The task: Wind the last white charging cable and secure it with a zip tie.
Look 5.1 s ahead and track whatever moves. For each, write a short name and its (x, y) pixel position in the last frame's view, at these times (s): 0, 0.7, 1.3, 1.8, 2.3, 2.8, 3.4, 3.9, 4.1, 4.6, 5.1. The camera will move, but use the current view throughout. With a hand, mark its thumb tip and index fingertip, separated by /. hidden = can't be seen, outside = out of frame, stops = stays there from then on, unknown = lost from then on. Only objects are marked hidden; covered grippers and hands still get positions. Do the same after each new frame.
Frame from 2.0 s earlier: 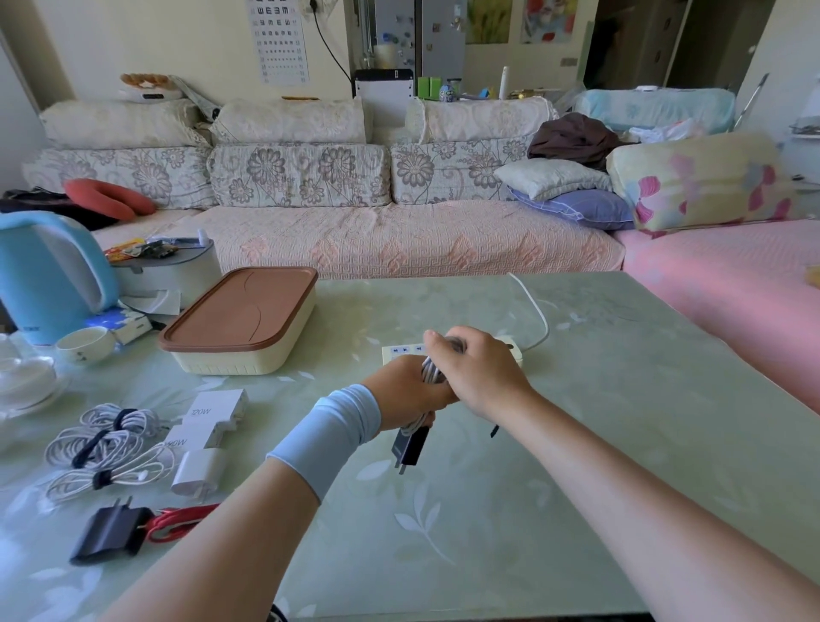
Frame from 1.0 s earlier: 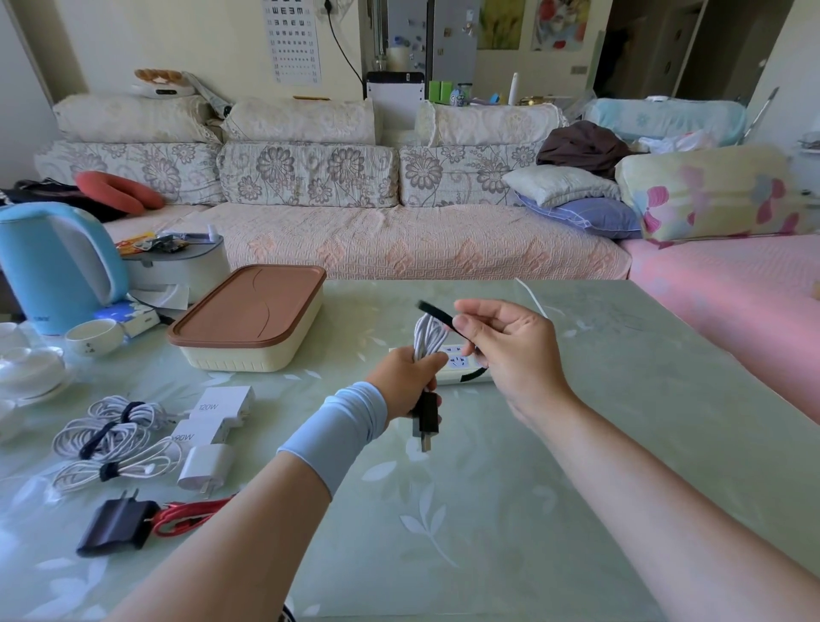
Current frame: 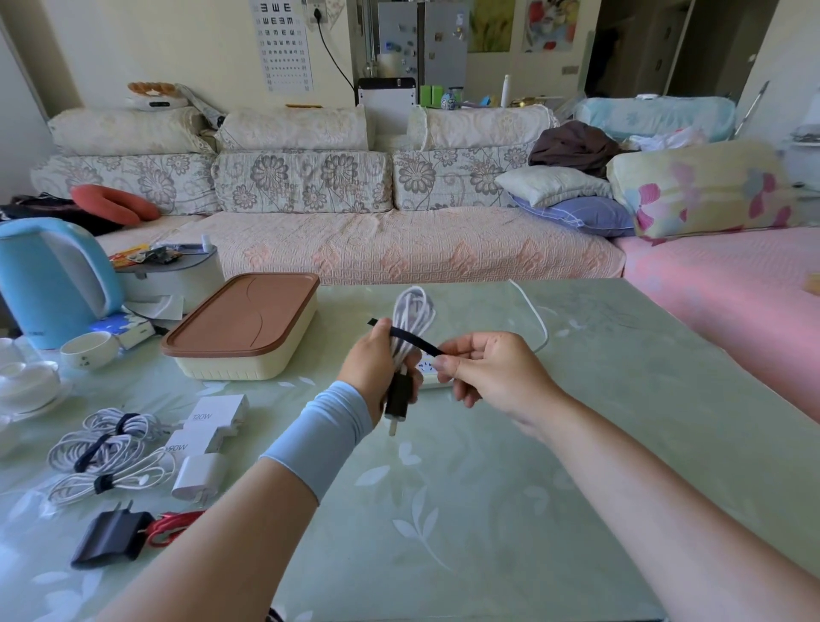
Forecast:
white cable with small black plug: (404, 345) (405, 348) (426, 369) (442, 407) (438, 403) (403, 419) (387, 399) (411, 413) (398, 405) (395, 406) (411, 395)
black cable tie strap: (413, 339) (401, 338) (424, 365) (428, 395) (426, 398) (403, 383) (386, 377) (421, 404) (410, 398) (405, 399) (420, 390)
left hand: (389, 323)/(410, 348) (391, 318)/(407, 345) (425, 332)/(427, 367) (436, 373)/(418, 391) (421, 366)/(421, 389) (396, 391)/(408, 404) (381, 358)/(387, 386) (417, 383)/(402, 407) (407, 373)/(396, 401) (412, 375)/(409, 385) (418, 385)/(418, 389)
right hand: (435, 360)/(437, 359) (426, 361)/(414, 366) (448, 372)/(444, 375) (434, 378)/(426, 386) (434, 374)/(434, 395) (404, 388)/(408, 395) (397, 398)/(393, 388) (426, 421)/(431, 401) (411, 409)/(426, 394) (404, 403)/(419, 389) (416, 401)/(430, 384)

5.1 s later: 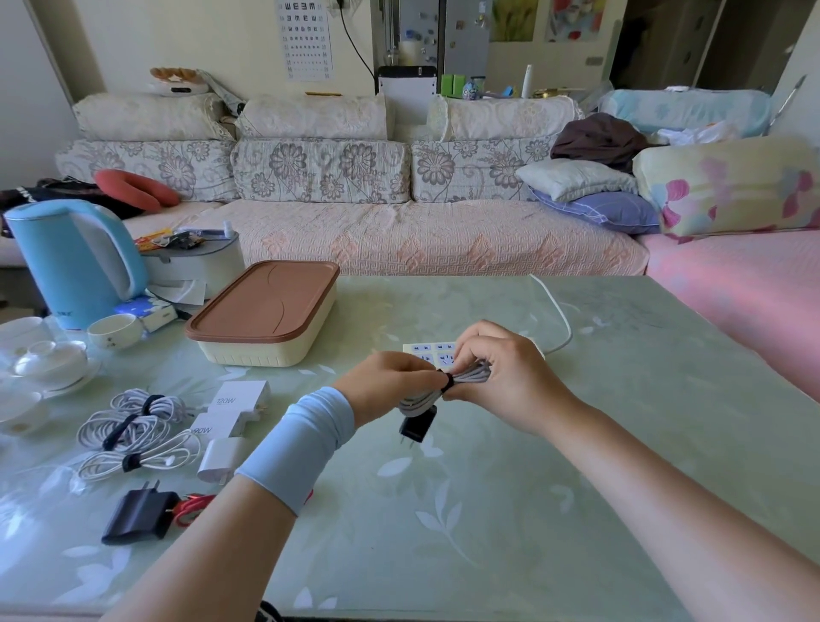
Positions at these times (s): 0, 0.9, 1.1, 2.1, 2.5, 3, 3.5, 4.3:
white cable with small black plug: (438, 387) (440, 384) (438, 391) (447, 386) (447, 395) (410, 391) (370, 395) (363, 442)
black cable tie strap: (447, 382) (440, 389) (448, 400) (464, 387) (448, 399) (422, 398) (374, 393) (353, 440)
left hand: (447, 377)/(445, 381) (429, 410)/(421, 400) (442, 417)/(444, 387) (457, 405)/(446, 388) (442, 395)/(444, 381) (419, 393)/(419, 382) (346, 401)/(358, 371) (296, 376)/(296, 374)
right hand: (442, 394)/(458, 377) (436, 381)/(430, 353) (443, 390)/(445, 387) (458, 372)/(465, 372) (444, 393)/(450, 372) (414, 393)/(412, 393) (371, 414)/(370, 392) (313, 405)/(328, 397)

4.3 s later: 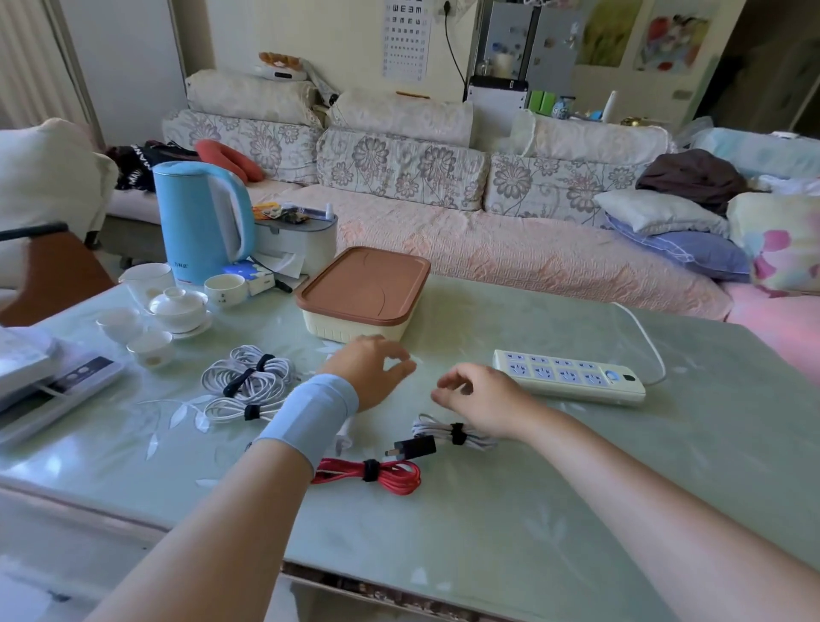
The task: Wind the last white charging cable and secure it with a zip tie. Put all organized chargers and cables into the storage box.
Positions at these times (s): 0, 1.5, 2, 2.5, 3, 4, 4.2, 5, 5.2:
cream storage box: (357, 327) (403, 368) (403, 355) (397, 333) (407, 340) (426, 319) (425, 318) (393, 311) (400, 319)
brown box lid: (365, 285) (410, 306) (417, 293) (422, 281) (423, 286) (569, 354) (573, 352) (569, 359) (569, 359)
left hand: (414, 361)/(407, 359) (393, 346)/(400, 331) (396, 328)/(393, 310) (387, 335)/(369, 307) (385, 330)/(336, 282) (478, 363)/(479, 336) (450, 357)/(463, 334) (391, 335)/(386, 324) (385, 330)/(376, 334)
right hand: (430, 392)/(439, 387) (406, 354)/(416, 342) (415, 338)/(425, 337) (420, 312)/(427, 310) (449, 318)/(434, 309) (552, 405)/(549, 367) (514, 375)/(516, 340) (449, 343)/(437, 301) (443, 347)/(435, 348)

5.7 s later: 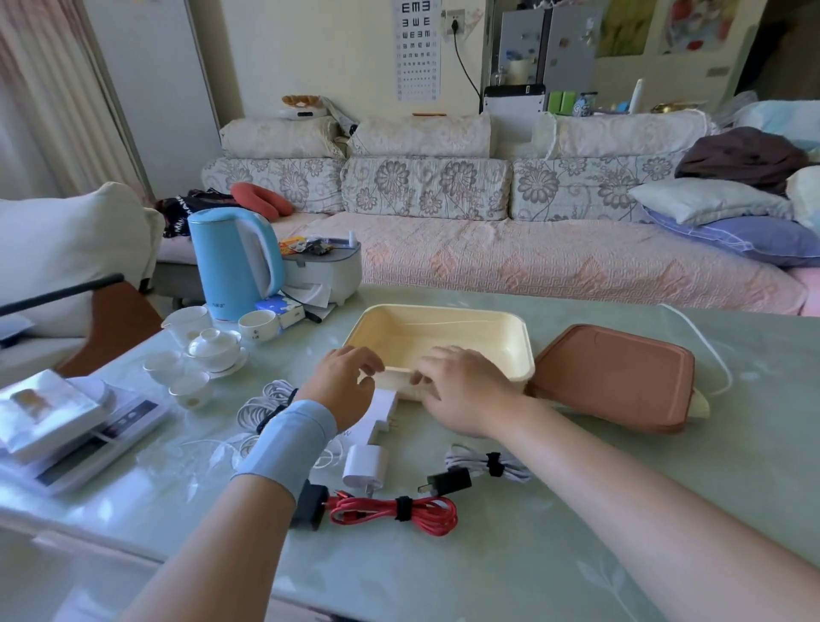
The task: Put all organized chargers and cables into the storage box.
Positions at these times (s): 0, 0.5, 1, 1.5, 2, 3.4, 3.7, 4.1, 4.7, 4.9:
white 90W charger with cable: (360, 432) (360, 432) (377, 444) (429, 338) (478, 361) (460, 368) (460, 368) (460, 368) (460, 368) hidden
white 120W charger with cable: (379, 405) (379, 405) (379, 405) (379, 405) (379, 405) (396, 422) (426, 350) (474, 337) (468, 364) (469, 364)
left hand: (364, 375)/(383, 366) (340, 413)/(348, 408) (337, 443)/(370, 419) (349, 354)/(355, 331) (422, 348)/(420, 351) (329, 443)/(359, 419) (363, 377)/(362, 350) (408, 348)/(418, 348) (418, 348)/(417, 351) (420, 344)/(424, 347)
right hand: (420, 387)/(412, 378) (360, 434)/(357, 432) (370, 466)/(384, 430) (434, 353)/(432, 316) (473, 365)/(477, 359) (391, 439)/(384, 393) (421, 368)/(419, 338) (474, 348)/(468, 324) (468, 352)/(457, 351) (474, 343)/(458, 346)

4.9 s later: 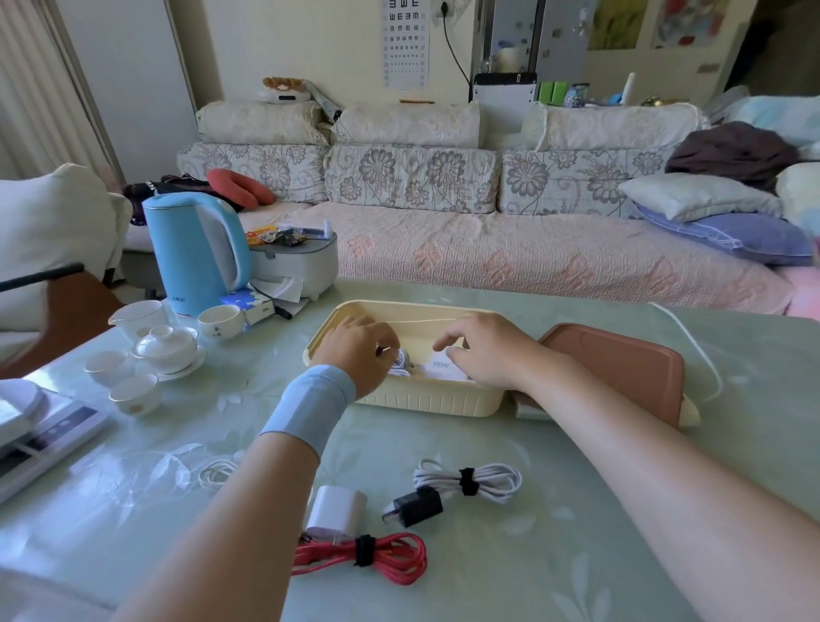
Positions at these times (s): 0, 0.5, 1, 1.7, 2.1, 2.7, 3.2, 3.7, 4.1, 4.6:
white cable with small black plug: (459, 481) (459, 481) (459, 481) (459, 481) (459, 481) (459, 481) (455, 482) (433, 374) (417, 325) (390, 357)
black cable tie strap: (469, 481) (469, 481) (469, 481) (469, 481) (469, 481) (469, 481) (475, 479) (439, 361) (422, 328) (385, 346)
rounded white charger with cable: (336, 513) (343, 508) (395, 445) (438, 336) (458, 331) (448, 342) stops
left hand: (392, 346)/(397, 349) (340, 539)/(355, 482) (394, 465)/(391, 412) (348, 323)/(375, 312) (397, 326)/(411, 333) (413, 332)/(409, 320) (443, 493)/(434, 450) (445, 413)/(433, 385) (417, 366)/(425, 342) (378, 353)/(383, 366)
right hand: (451, 345)/(434, 348) (419, 514)/(395, 483) (384, 476)/(385, 408) (436, 345)/(432, 314) (465, 341)/(454, 319) (458, 341)/(440, 331) (472, 501)/(451, 457) (457, 369)/(485, 310) (423, 346)/(413, 330) (398, 364)/(397, 350)

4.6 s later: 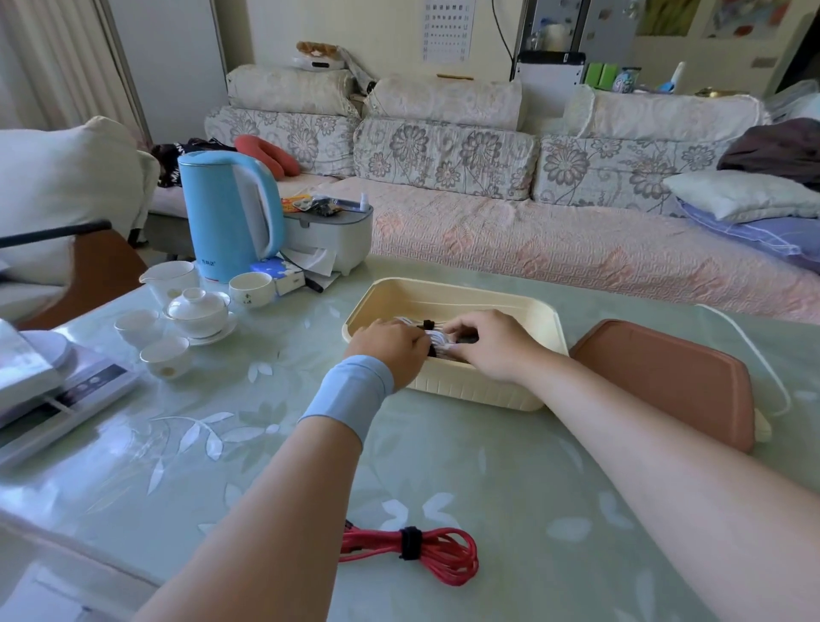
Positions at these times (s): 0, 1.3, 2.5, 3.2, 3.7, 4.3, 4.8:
white cable with small black plug: (437, 340) (562, 355) (562, 355) (562, 355) (562, 355) (562, 355) hidden
black cable tie strap: (429, 328) (432, 350) (432, 350) (432, 350) (432, 350) hidden hidden
brown box lid: (664, 381) (664, 381) (664, 381) (664, 381) (676, 357) (566, 317) (491, 324)
black charger with red cable: (391, 543) (483, 508) (473, 300) (439, 333) (439, 333) (439, 333) hidden
left hand: (422, 334)/(424, 348) (486, 481)/(467, 491) (428, 292)/(446, 281) (488, 331)/(486, 305) (587, 374)/(608, 333) (497, 324)/(527, 320) (424, 347)/(464, 343)
right hand: (444, 348)/(441, 333) (494, 459)/(495, 485) (510, 313)/(505, 295) (552, 355)/(536, 326) (693, 401)/(663, 370) (600, 360)/(567, 338) (496, 366)/(497, 334)

